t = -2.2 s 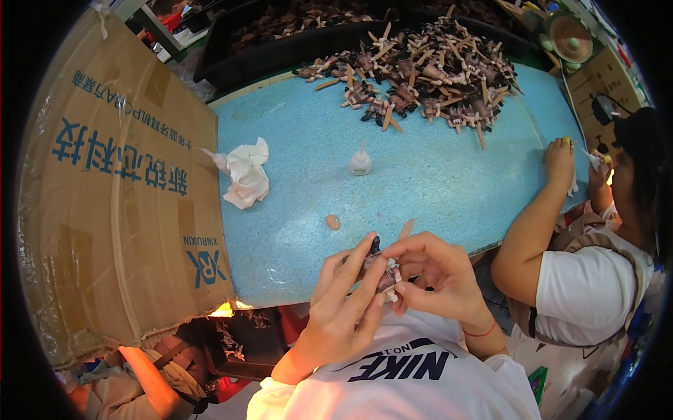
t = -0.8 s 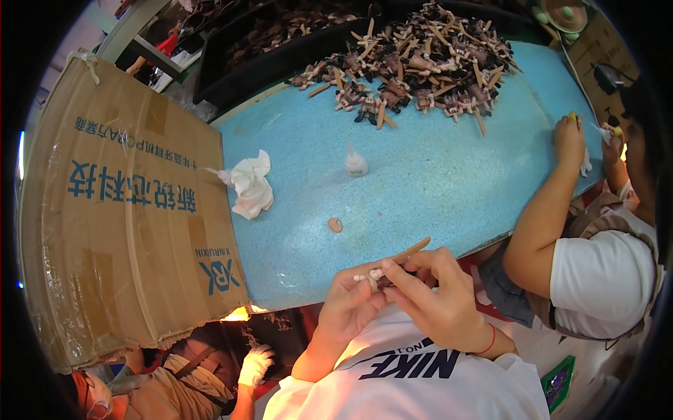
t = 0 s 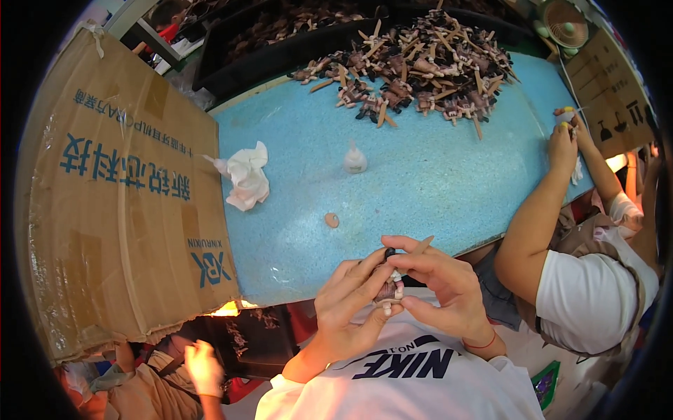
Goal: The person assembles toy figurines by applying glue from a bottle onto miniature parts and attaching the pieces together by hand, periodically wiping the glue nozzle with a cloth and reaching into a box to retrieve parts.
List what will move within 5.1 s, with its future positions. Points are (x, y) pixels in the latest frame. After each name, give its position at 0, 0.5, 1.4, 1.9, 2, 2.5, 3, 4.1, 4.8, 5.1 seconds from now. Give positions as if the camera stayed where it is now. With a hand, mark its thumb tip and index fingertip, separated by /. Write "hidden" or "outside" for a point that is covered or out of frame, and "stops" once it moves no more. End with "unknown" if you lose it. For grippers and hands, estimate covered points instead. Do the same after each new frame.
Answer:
brown toy figurine with sword: (388, 286) (395, 286) (397, 287) (404, 290) (407, 290) (411, 286) (402, 277) (402, 280) (404, 286) (400, 290)
left hand: (396, 303)/(388, 263) (397, 303)/(392, 265) (396, 311)/(403, 266) (397, 315)/(413, 273) (400, 315)/(416, 272) (405, 309)/(421, 265) (411, 304)/(409, 257) (357, 268)/(398, 261) (378, 296)/(414, 271) (391, 308)/(412, 267)
right hand: (407, 301)/(391, 262) (414, 301)/(396, 263) (413, 303)/(405, 258) (418, 307)/(416, 262) (420, 307)/(419, 263) (423, 303)/(426, 251) (419, 296)/(430, 227) (420, 306)/(426, 266) (421, 298)/(430, 255) (418, 301)/(428, 255)

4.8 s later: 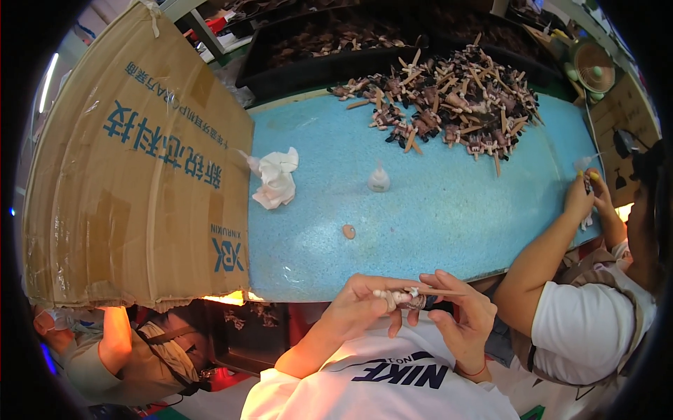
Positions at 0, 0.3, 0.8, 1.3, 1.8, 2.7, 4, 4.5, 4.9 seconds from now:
brown toy figurine with sword: (408, 300) (403, 303) (395, 293) (378, 279) (381, 277) hidden hidden hidden hidden
brown toy figurine with sword: hidden hidden hidden hidden hidden hidden hidden (443, 176) (446, 210)
brown toy figurine with sword: hidden hidden hidden hidden hidden hidden hidden (425, 191) (425, 233)
left hand: (383, 305)/(419, 288) (393, 318)/(418, 284) (366, 296)/(405, 287) (339, 253)/(382, 260) (346, 251)/(382, 250) (289, 100)/(305, 99) (355, 237)/(352, 225) (362, 263)/(367, 251) (403, 268)/(410, 256)
right hand: (421, 315)/(436, 276) (418, 317)/(434, 275) (420, 310)/(436, 266) (419, 306)/(431, 262) (417, 304)/(428, 262) (417, 317)/(415, 285) (417, 168)/(414, 146) (427, 213)/(420, 194) (458, 220)/(462, 193)

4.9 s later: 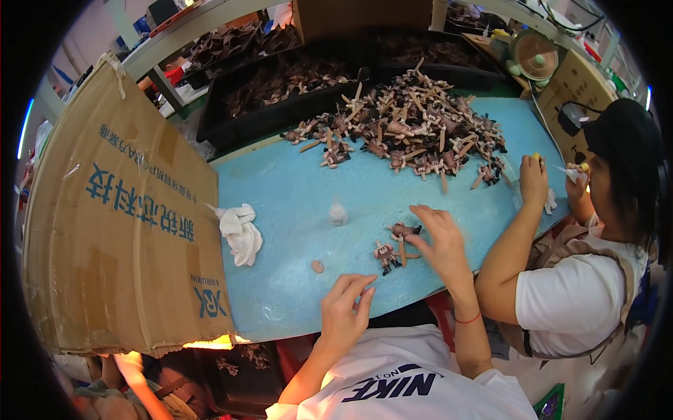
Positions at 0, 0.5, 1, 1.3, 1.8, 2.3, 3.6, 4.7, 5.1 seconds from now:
brown toy figurine with sword: (403, 231) (411, 231) (356, 290) (331, 292) (320, 287) (330, 287) (339, 294) stops
translucent white glue bottle: (338, 214) (338, 214) (338, 214) (338, 214) (372, 225) (431, 291) (403, 322) (401, 324) (406, 320)
left hand: (370, 291)/(374, 279) (376, 290)/(371, 266) (375, 302)/(364, 283) (348, 298)/(341, 287) (330, 295)/(326, 277) (337, 291)/(323, 270) (336, 300)/(327, 280) stops
right hand: (415, 238)/(414, 212) (415, 242)/(411, 222) (382, 285)/(366, 266) (357, 232)/(357, 203) (367, 238)/(370, 222) (426, 306)/(436, 282) (392, 334)/(406, 306) (388, 336)/(404, 309) (395, 335)/(413, 304)

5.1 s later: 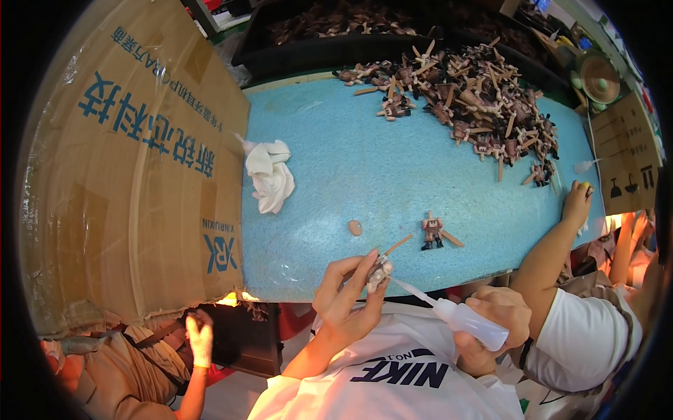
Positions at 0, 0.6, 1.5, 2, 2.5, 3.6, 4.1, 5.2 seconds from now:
brown toy figurine with sword: (377, 272) (379, 274) (378, 276) (380, 279) (381, 278) (381, 281) (381, 280) (335, 265)
translucent white glue bottle: (471, 323) (471, 327) (477, 324) (476, 324) hidden (472, 329) (469, 327) (446, 193)
left hand: (373, 276)/(373, 254) (378, 278)/(375, 255) (379, 279)/(375, 258) (382, 281)/(378, 260) (385, 283)/(379, 261) (386, 286)/(381, 263) (387, 288)/(381, 264) (345, 276)/(341, 262)
right hand: (447, 334)/(473, 304) (434, 339)/(466, 310) stops

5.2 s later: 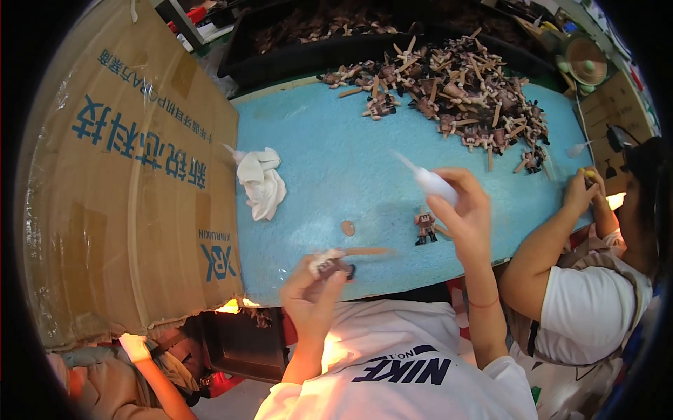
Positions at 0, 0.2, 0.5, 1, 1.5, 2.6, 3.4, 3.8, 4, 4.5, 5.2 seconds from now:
brown toy figurine with sword: (331, 266) (304, 264) (305, 263) (303, 265) (319, 267) (360, 271) (362, 271) (365, 276) (367, 278) (375, 283) (388, 283)
translucent white glue bottle: (436, 187) (406, 167) (409, 162) (415, 166) stops
small beige oval toy part: (348, 228) (348, 228) (348, 228) (348, 228) hidden (366, 279) (369, 281) (370, 288) (371, 288) (378, 295) (391, 295)
left hand: (341, 275)/(337, 262) (313, 272)/(311, 256) (313, 269)/(311, 254) (313, 273)/(308, 258) (326, 273)/(320, 258) (350, 279)/(344, 256) (349, 278)/(350, 251) (352, 283)/(352, 258) (351, 286)/(356, 256) (367, 304)/(364, 261) (381, 305)/(385, 264)
right hand: (435, 202)/(438, 181) (404, 180)/(409, 163) (407, 175)/(416, 157) (379, 223)/(374, 212) (367, 229)/(364, 227) (379, 280)/(382, 269) (379, 279)/(383, 274) (380, 286)/(382, 281) (382, 287)/(385, 281) (391, 292)/(394, 284) (395, 297)/(399, 271)

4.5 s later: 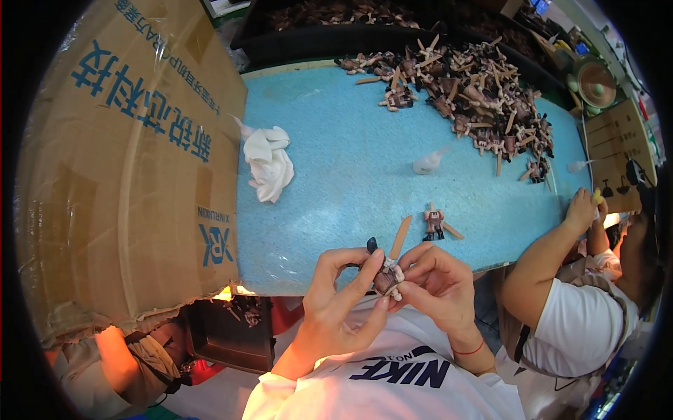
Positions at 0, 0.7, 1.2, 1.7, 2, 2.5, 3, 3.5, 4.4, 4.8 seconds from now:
brown toy figurine with sword: (387, 277) (400, 278) (401, 277) (394, 263) (393, 264) (399, 273) (395, 275) (403, 282) (413, 285) (415, 286)
small beige oval toy part: (392, 290) (406, 290) (409, 291) (398, 274) (380, 266) (387, 274) (396, 285) (405, 297) (419, 302) (421, 303)
left hand: (376, 298)/(380, 254) (391, 300)/(400, 258) (392, 301)/(404, 256) (387, 281)/(391, 242) (357, 269)/(398, 256) (356, 275)/(398, 268) (387, 291)/(407, 258) (408, 301)/(407, 262) (410, 302)/(419, 268) (407, 302)/(421, 268)
right hand: (402, 287)/(405, 279) (406, 293)/(411, 266) (412, 288)/(415, 262) (409, 281)/(408, 253) (399, 289)/(416, 253) (405, 291)/(415, 266) (409, 290)/(423, 268) (416, 302)/(435, 239) (428, 299)/(428, 254) (428, 304)/(433, 259)

